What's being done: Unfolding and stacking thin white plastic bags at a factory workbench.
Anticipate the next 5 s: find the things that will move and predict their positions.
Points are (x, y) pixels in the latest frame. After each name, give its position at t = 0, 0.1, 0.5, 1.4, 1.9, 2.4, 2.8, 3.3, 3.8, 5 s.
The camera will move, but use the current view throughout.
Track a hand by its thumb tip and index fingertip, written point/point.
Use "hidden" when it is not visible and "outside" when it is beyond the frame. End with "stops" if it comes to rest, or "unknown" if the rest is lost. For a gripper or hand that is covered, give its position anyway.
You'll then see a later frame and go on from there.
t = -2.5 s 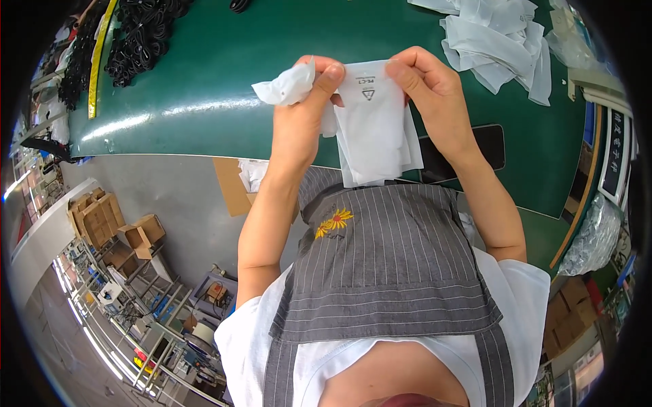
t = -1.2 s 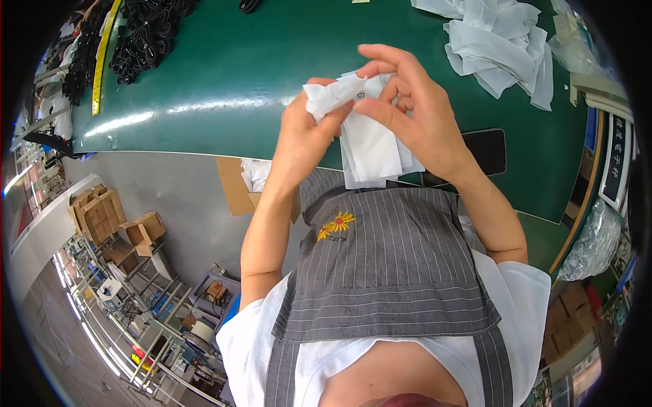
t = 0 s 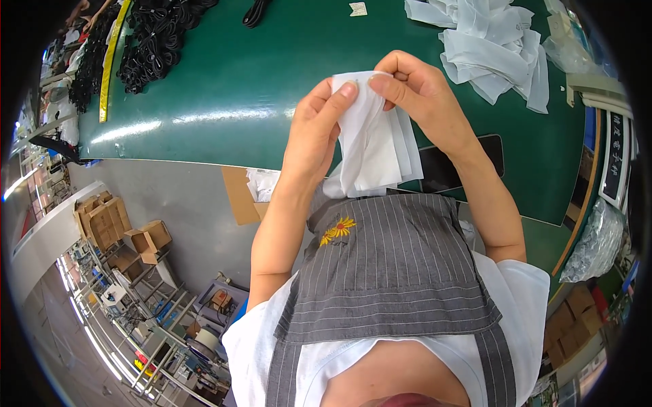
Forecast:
thin white plastic bag: (357, 127) (346, 116) (304, 96) (335, 105) (362, 121) (368, 134) hidden hidden hidden hidden
left hand: (343, 78)/(356, 76) (323, 74)/(334, 67) (261, 74)/(270, 74) (265, 83)/(280, 66) (334, 89)/(342, 86) (352, 103)/(360, 92) (227, 170)/(227, 163) (284, 117)/(274, 113) (278, 109)/(271, 107) (306, 88)/(308, 83)
right hand: (375, 77)/(376, 86) (375, 78)/(369, 79) (355, 159)/(360, 107) (384, 140)/(366, 131) (396, 143)/(386, 135) (371, 136)/(366, 136) (368, 89)/(366, 78) (386, 91)/(390, 88) (383, 100)/(390, 104) (360, 82)/(354, 83)

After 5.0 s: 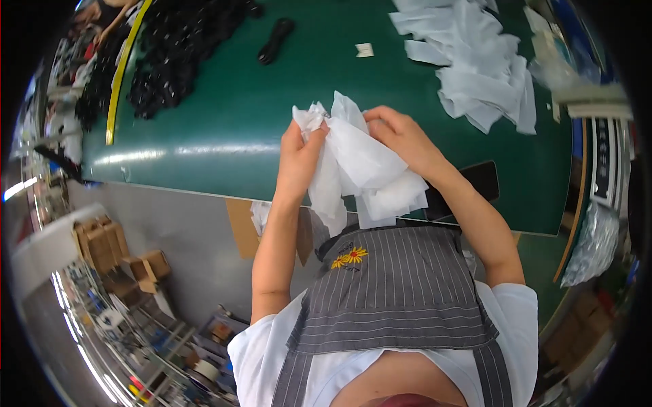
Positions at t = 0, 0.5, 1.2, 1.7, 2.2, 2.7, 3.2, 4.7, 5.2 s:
bunch of crumpled white plastic bags: (331, 158) (318, 172) (327, 166) (329, 172) (329, 178) (328, 176) (311, 165) (315, 143) (342, 175)
thin white plastic bag: (365, 151) (378, 146) (365, 142) (381, 176) (380, 176) (380, 166) (373, 151) (377, 158) (392, 161)
left hand: (323, 125)/(324, 121) (327, 118)/(326, 112) (339, 119)/(334, 114) (351, 135)/(346, 135) (345, 135)/(345, 132) (339, 132)/(342, 134) (334, 124)/(330, 123) (323, 123)/(335, 107) (364, 133)/(369, 131)
right hand: (371, 120)/(365, 121) (375, 108)/(370, 108) (376, 116)/(374, 113) (361, 138)/(360, 137) (366, 126)/(366, 128) (373, 116)/(375, 121) (378, 131)/(378, 117) (395, 175)/(398, 167) (418, 163)/(421, 143)

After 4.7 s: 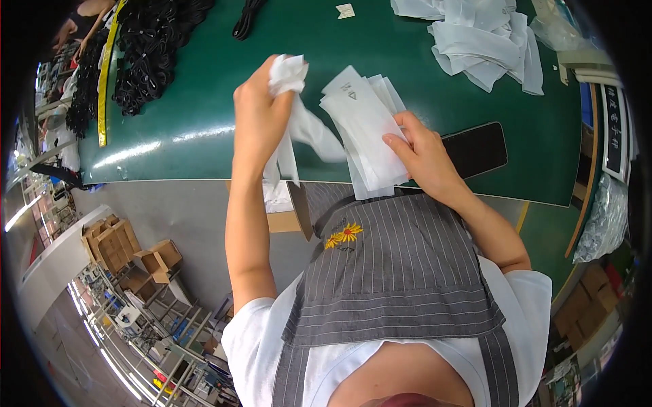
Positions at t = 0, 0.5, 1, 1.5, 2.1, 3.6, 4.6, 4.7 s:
bunch of crumpled white plastic bags: (293, 114) (327, 146) (326, 159) (325, 161) (322, 161) (295, 165) (315, 128) (316, 131)
thin white plastic bag: (367, 124) (381, 125) (381, 125) (381, 125) (381, 125) (381, 125) hidden hidden
thin white plastic bag: hidden (372, 171) (363, 138) (367, 150) (356, 134) (341, 125) (372, 126) (376, 128)
left hand: (300, 91)/(312, 73) (346, 98)/(354, 94) (339, 109)/(337, 104) (339, 113)/(339, 107) (313, 102)/(317, 111) (277, 96)/(279, 101) (335, 96)/(343, 83) (335, 95)/(343, 82)
right hand: (388, 141)/(391, 132) (411, 126)/(413, 103) (369, 121)/(388, 118) (368, 136)/(388, 134) (374, 142)/(388, 134) (402, 162)/(393, 122) (365, 163)/(357, 159) (370, 182)/(366, 177)

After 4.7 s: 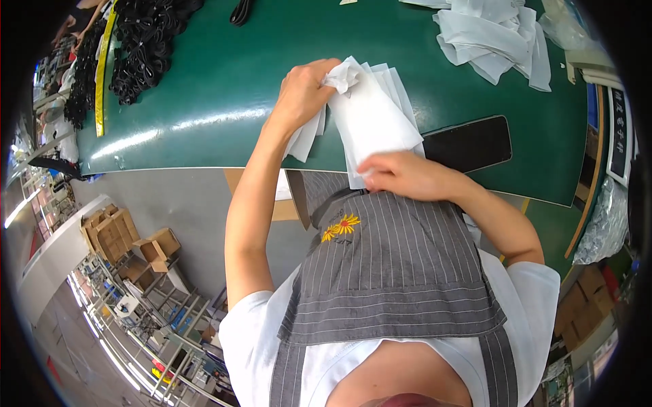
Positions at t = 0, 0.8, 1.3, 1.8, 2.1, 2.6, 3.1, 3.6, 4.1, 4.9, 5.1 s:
stack of flat white plastic bags: (377, 122) (377, 122) (377, 122) (377, 122) (377, 122) (377, 122) (375, 121) (323, 25) outside hidden hidden
bunch of crumpled white plastic bags: (314, 120) (317, 156) (317, 147) (325, 142) (321, 142) (307, 149) (336, 169) (293, 136) (296, 144) (330, 87) (358, 76)
thin white plastic bag: hidden (354, 110) (352, 114) (366, 141) (361, 120) (353, 123) (376, 126) hidden hidden hidden hidden
thin white plastic bag: hidden hidden hidden hidden hidden hidden hidden hidden hidden (301, 35) (343, 27)
thin white plastic bag: hidden hidden hidden hidden hidden hidden hidden hidden hidden (321, 135) (366, 158)
left hand: (333, 84)/(341, 70) (308, 85)/(324, 81) (317, 85)/(318, 83) (332, 83)/(334, 82) (310, 81)/(314, 83) (307, 89)/(305, 91) (342, 123)/(348, 102) (271, 92)/(272, 76) (279, 97)/(289, 85) (304, 67)/(307, 57) (353, 81)/(348, 71)
right hand: (368, 172)/(364, 167) (347, 102)/(353, 92) (358, 126)/(372, 117) (351, 80)/(358, 80) (367, 70)/(371, 68) (372, 156)/(372, 141) (391, 97)/(403, 89) (339, 11)/(335, 8) outside (338, 77)/(340, 68) (369, 77)/(368, 72)

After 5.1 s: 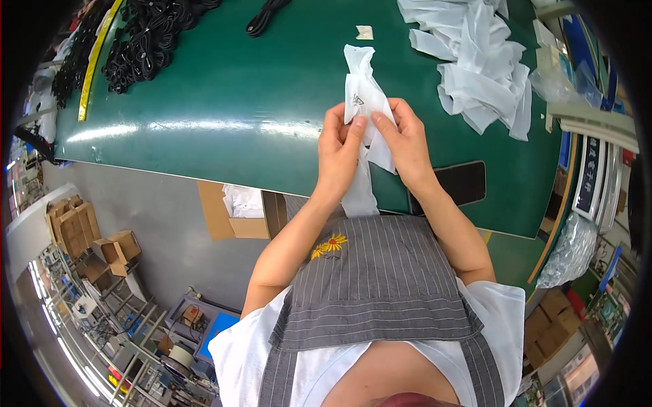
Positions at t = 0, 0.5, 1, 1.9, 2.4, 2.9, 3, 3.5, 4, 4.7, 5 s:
thin white plastic bag: (367, 110) (406, 131) (381, 132) stops
thin white plastic bag: (361, 63) (410, 104) (425, 126) (422, 171) (412, 150) (403, 158) (400, 165) (397, 164) (400, 194) stops
thin white plastic bag: (359, 185) (359, 185) (359, 185) (359, 185) (359, 185) (359, 185) (359, 185) (359, 185) (367, 186) (360, 199) (348, 190)
left hand: (359, 116)/(353, 105) (363, 90)/(361, 93) (370, 104)/(363, 91) (399, 106)/(394, 113) (382, 101)/(378, 109) (391, 101)/(387, 102) (388, 101)/(383, 103) (347, 117)/(346, 110) (342, 159)/(334, 150) (339, 147)/(341, 145) (329, 144)/(329, 143)
right hand: (374, 115)/(372, 110) (413, 128)/(414, 129) (434, 135)/(430, 140) (418, 119)/(416, 123) (406, 152)/(400, 149) (405, 182)/(400, 183) (405, 191)/(399, 195) (396, 167)/(397, 161) (366, 170)/(371, 155) (377, 160)/(375, 154) (387, 149)/(385, 146)

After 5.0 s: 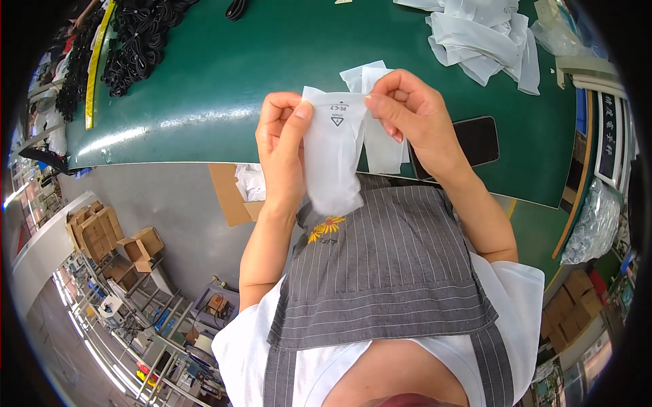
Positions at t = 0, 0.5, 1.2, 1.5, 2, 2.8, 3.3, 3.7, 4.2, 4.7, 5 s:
thin white plastic bag: (333, 151) (367, 104) (358, 127) (368, 126) (364, 113) stops
bunch of crumpled white plastic bags: hidden hidden hidden hidden hidden hidden hidden hidden (259, 178) (174, 222) (215, 87)
left hand: (306, 104)/(309, 104) (354, 128)/(353, 127) (344, 74)/(343, 80) (351, 79)/(347, 78) (362, 133)/(343, 102) (261, 181)/(261, 180) (282, 194)/(276, 177) (291, 189)/(286, 177) (255, 185)/(253, 179) (157, 220)/(156, 204) (181, 80)/(193, 59)
right hand: (370, 101)/(371, 100) (378, 55)/(373, 58) (366, 108)/(369, 113) (388, 179)/(398, 185) (394, 94)/(404, 80) (364, 94)/(351, 70) (362, 81)/(361, 67) (370, 75)/(372, 64) (378, 65)/(378, 57) (374, 57)/(364, 47) (271, 156)/(234, 125)

